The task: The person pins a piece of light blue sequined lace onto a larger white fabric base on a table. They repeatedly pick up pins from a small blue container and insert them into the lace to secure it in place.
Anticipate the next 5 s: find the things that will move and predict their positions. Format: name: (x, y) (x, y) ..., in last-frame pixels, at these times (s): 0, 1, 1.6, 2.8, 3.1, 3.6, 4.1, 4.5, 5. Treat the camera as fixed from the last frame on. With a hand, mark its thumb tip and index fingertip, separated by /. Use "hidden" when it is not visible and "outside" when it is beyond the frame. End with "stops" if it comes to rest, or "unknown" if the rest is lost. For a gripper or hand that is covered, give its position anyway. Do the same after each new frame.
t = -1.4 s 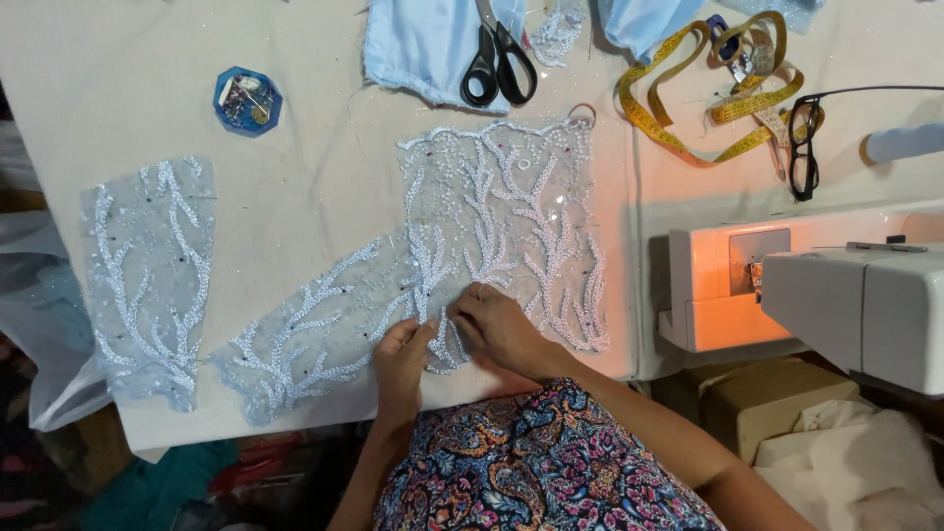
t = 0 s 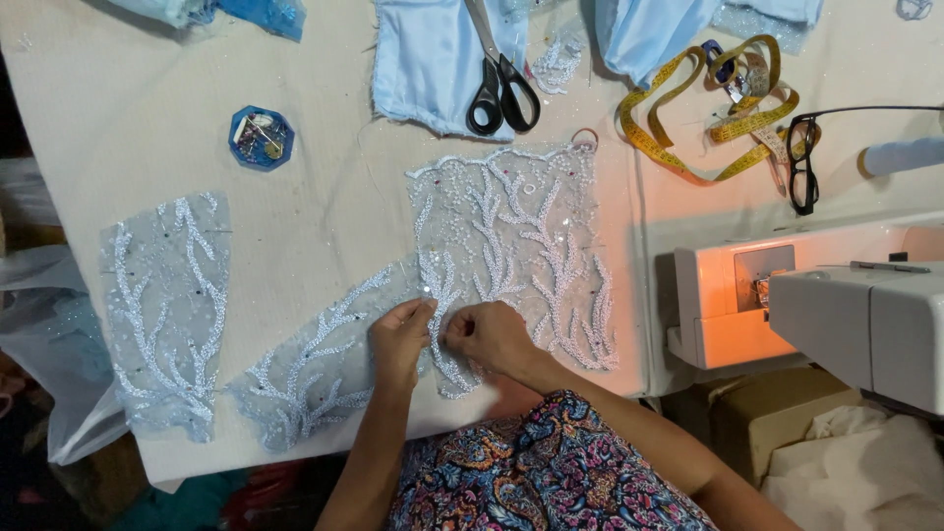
large sequined lace panel with scalloped edge: (510, 263) (511, 260) (512, 259) (511, 256) (513, 258) (509, 263) (494, 281) (485, 281) (498, 266)
left hand: (435, 303)/(430, 304) (435, 304)/(430, 298) (425, 298)/(422, 289) (432, 253)/(426, 254) (429, 253)/(424, 250) (414, 255)/(420, 247) (405, 247)/(417, 250) (401, 256)/(413, 248) (411, 215)/(406, 209)
right hand: (442, 336)/(454, 336) (457, 304)/(453, 300) (452, 299)/(450, 286) (460, 261)/(457, 256) (454, 257)/(452, 253) (446, 258)/(443, 246) (255, 152)/(243, 145) (234, 151)/(244, 155) (416, 143)/(417, 139)

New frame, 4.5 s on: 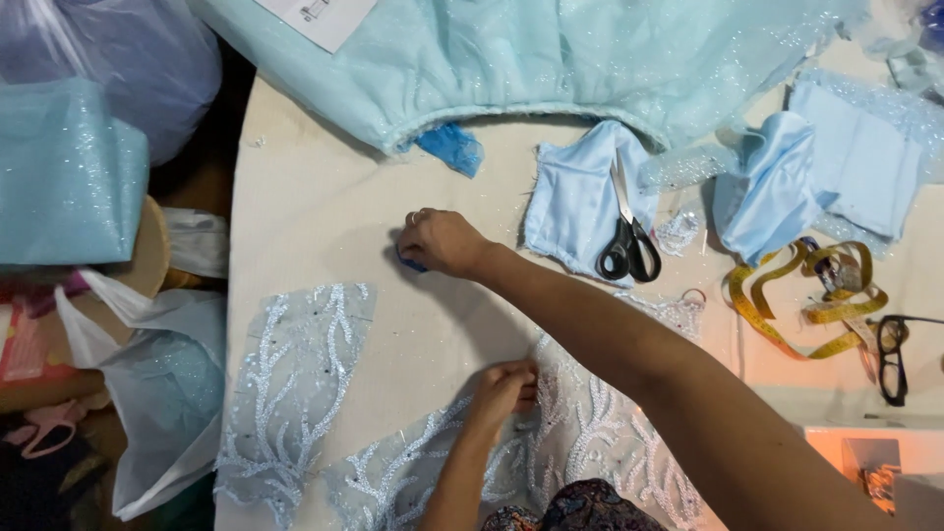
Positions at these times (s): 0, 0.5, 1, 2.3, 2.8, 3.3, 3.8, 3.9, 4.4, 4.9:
large sequined lace panel with scalloped edge: (612, 416) (619, 401) (621, 402) (627, 397) (627, 398) (628, 402) (631, 399) (632, 398) (632, 396) (617, 401)
small sewing pin: hidden (584, 285) (585, 337) (578, 342) (598, 327) (599, 309) (579, 310) (580, 308) (580, 312) hidden
left hand: (532, 375)/(539, 368) (547, 338)/(534, 328) (550, 331)/(538, 329) (556, 330)/(548, 331) (555, 315)/(546, 311) (559, 307)/(548, 305) (561, 308)/(546, 307) (563, 307)/(548, 305) (564, 305)/(551, 302) (547, 304)/(537, 305)
right hand: (406, 255)/(411, 258) (583, 286)/(581, 281) (593, 342)/(588, 335) (579, 351)/(580, 344) (602, 337)/(605, 324) (602, 317)/(602, 313) (584, 309)/(584, 303) (585, 309)/(585, 304) (587, 315)/(586, 309) (610, 292)/(619, 277)

